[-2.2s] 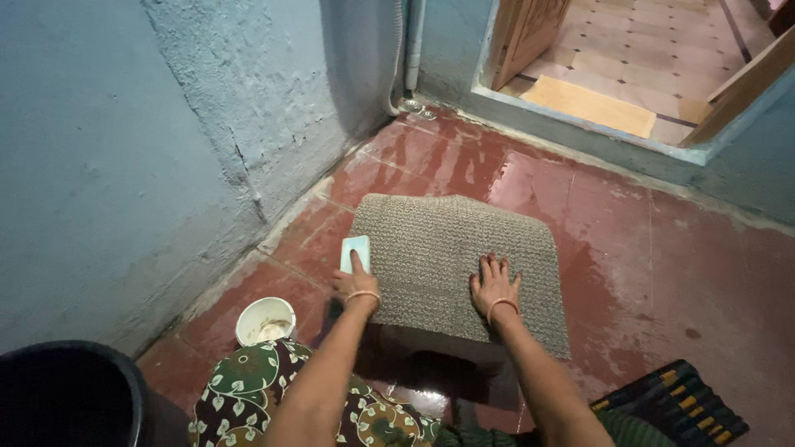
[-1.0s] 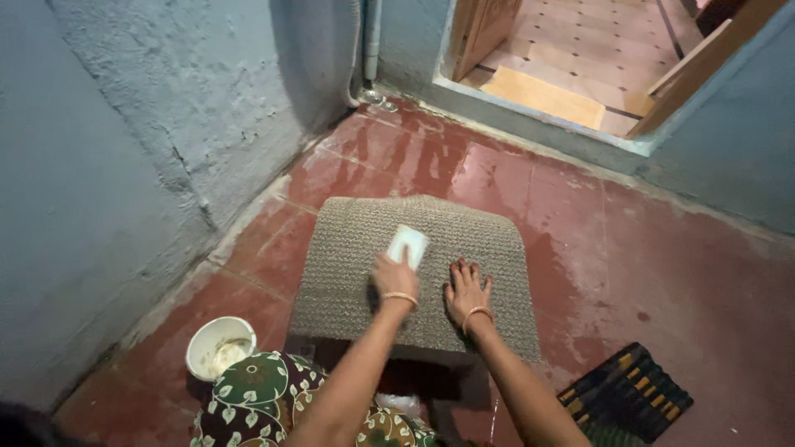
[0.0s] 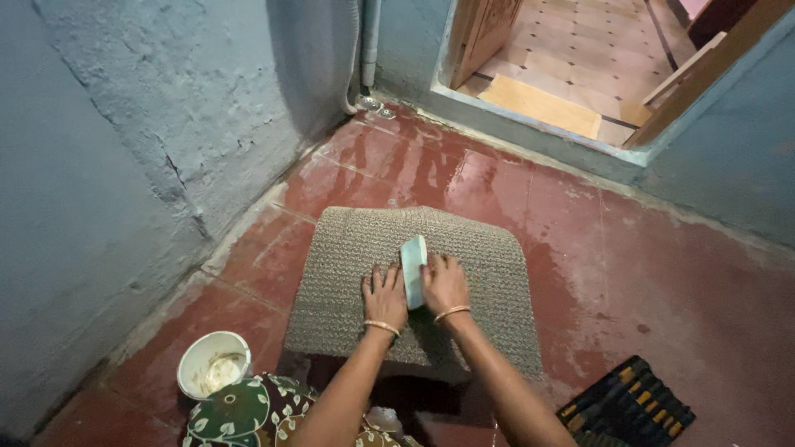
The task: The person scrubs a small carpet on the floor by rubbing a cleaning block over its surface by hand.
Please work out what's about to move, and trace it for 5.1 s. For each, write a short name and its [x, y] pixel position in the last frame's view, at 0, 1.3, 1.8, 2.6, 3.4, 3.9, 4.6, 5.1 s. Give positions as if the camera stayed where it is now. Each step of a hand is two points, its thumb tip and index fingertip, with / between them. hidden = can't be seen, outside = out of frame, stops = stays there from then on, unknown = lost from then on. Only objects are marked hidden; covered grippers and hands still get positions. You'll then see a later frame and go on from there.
pale blue scrub brush: [414, 271] [440, 237] [518, 244] [509, 273] [475, 301] [534, 316] [544, 333] [543, 335]
left hand: [403, 293]/[399, 267] [411, 296]/[387, 266] [411, 297]/[385, 269] [404, 295]/[386, 272] [398, 295]/[389, 272] [401, 296]/[394, 275] [423, 316]/[416, 285] [424, 315]/[417, 285]
right hand: [425, 268]/[435, 253] [431, 260]/[433, 240] [498, 254]/[507, 237] [489, 290]/[501, 268] [462, 322]/[464, 297] [509, 330]/[520, 307] [525, 343]/[541, 325] [511, 351]/[531, 329]

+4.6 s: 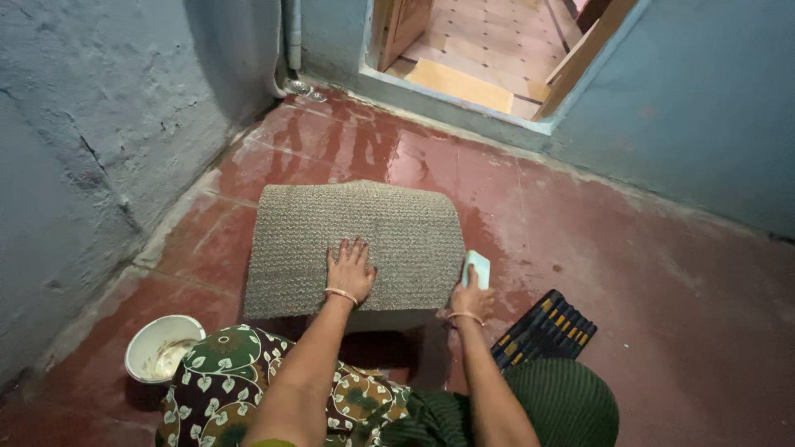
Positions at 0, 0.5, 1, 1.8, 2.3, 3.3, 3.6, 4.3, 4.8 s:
pale blue scrub brush: [476, 272] [475, 273] [387, 268] [419, 227] [372, 209] [335, 194] [448, 193] [449, 217] [379, 237]
left hand: [373, 269]/[365, 244] [374, 268]/[365, 244] [360, 264]/[351, 243] [357, 249]/[338, 229] [358, 260]/[342, 230] [369, 254]/[348, 231] [370, 249]/[345, 230] [368, 250]/[343, 230] [357, 247]/[342, 233]
right hand: [461, 282]/[473, 266] [451, 290]/[466, 270] [385, 299]/[380, 270] [417, 253]/[416, 227] [365, 222]/[365, 203] [337, 215]/[329, 198] [435, 204]/[443, 185] [439, 238]/[443, 214] [385, 266]/[376, 241]

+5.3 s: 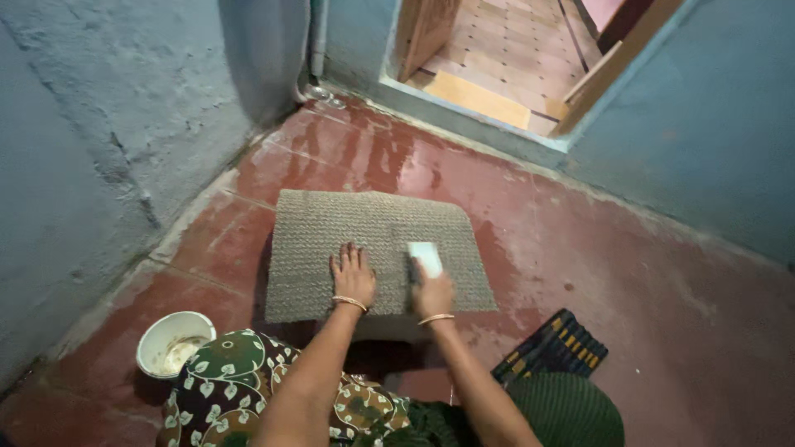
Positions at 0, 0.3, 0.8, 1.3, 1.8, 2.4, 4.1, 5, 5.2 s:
pale blue scrub brush: [425, 261] [437, 267] [390, 284] [468, 283] [477, 276] [472, 251] [385, 202] [356, 191] [422, 192]
grey-beige woven carpet: [374, 253] [374, 253] [374, 253] [374, 253] [374, 253] [368, 254] [375, 271] stops
left hand: [372, 270]/[360, 249] [370, 273]/[359, 251] [366, 272]/[357, 250] [369, 273]/[357, 250] [371, 273]/[361, 248] [401, 304]/[404, 287] [387, 260]/[372, 235] [386, 263]/[368, 235] [393, 260]/[375, 233]
right hand: [416, 289]/[418, 260] [429, 295]/[431, 268] [390, 314]/[387, 285] [452, 300]/[464, 278] [457, 292]/[470, 269] [464, 256]/[478, 255] [387, 220]/[385, 211] [359, 203]/[359, 190] [413, 205]/[413, 191]

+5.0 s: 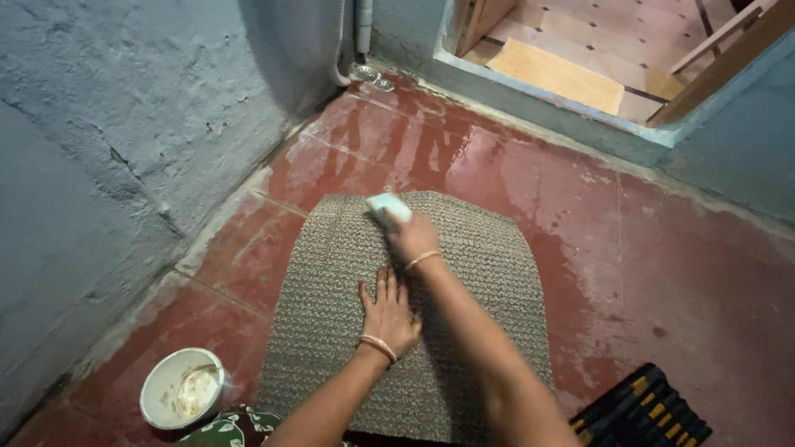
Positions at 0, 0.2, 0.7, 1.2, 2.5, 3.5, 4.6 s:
pale blue scrub brush: [390, 212] [475, 216] [492, 269] [481, 278] [390, 207] [393, 203] [538, 302]
left hand: [419, 315]/[399, 275] [427, 315]/[407, 275] [434, 341]/[418, 294] [428, 328]/[410, 291] [425, 323]/[407, 280] [426, 321]/[408, 279] [432, 378]/[410, 299]
right hand: [392, 229]/[393, 212] [461, 232]/[463, 213] [482, 291]/[489, 263] [468, 298]/[474, 271] [388, 221]/[390, 213] [387, 213]/[402, 212] [511, 316]/[534, 308]

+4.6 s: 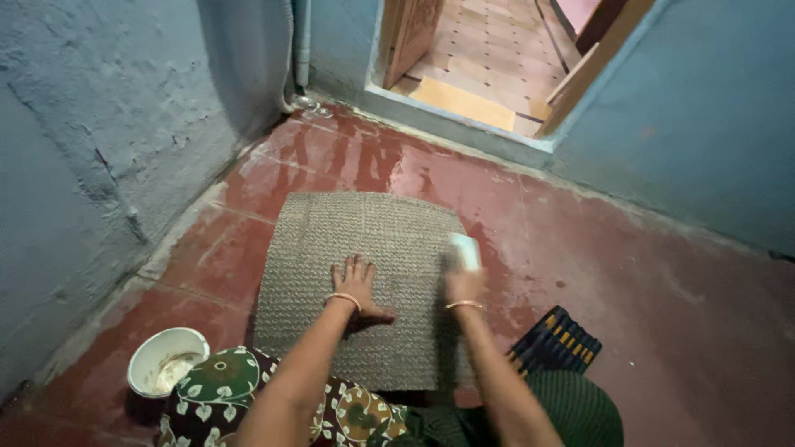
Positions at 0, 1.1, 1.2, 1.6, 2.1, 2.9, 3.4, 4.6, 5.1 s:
pale blue scrub brush: [465, 253] [487, 298] [485, 301] [449, 296] [403, 291] [448, 257] [383, 240] [422, 192] [394, 184]
left hand: [391, 316]/[367, 262] [383, 322]/[364, 269] [383, 321]/[364, 270] [364, 327]/[366, 268] [357, 306]/[354, 266] [352, 268]/[347, 261] [368, 281]/[358, 264] [378, 276]/[368, 255] [384, 269]/[372, 255]
right hand: [447, 268]/[462, 260] [466, 305]/[481, 286] [459, 306]/[479, 290] [435, 316]/[448, 292] [404, 315]/[405, 294] [437, 276]/[439, 258] [387, 258]/[387, 238] [418, 203]/[420, 194] [384, 184]/[406, 196]

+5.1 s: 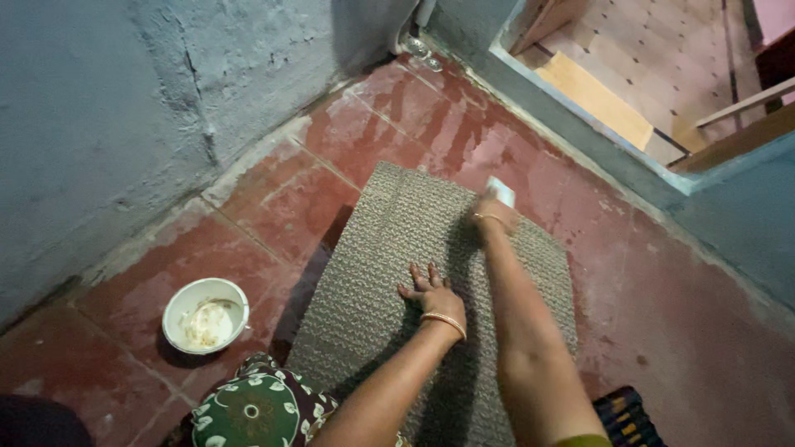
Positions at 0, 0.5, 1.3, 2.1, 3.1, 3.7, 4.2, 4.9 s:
pale blue scrub brush: [498, 195] [419, 167] [363, 253] [538, 277] [495, 295] [471, 312] [541, 326] [516, 319]
left hand: [458, 302]/[448, 276] [472, 304]/[451, 275] [461, 297]/[454, 275] [437, 315]/[432, 300] [442, 300]/[437, 259] [452, 356]/[440, 269] [440, 350]/[430, 279] [435, 349]/[435, 281]
right hand: [487, 191]/[504, 213] [403, 172]/[407, 167] [385, 268]/[360, 254] [510, 289]/[533, 269] [490, 324]/[495, 296] [469, 340]/[479, 310] [516, 347]/[537, 326] [501, 345]/[526, 323]

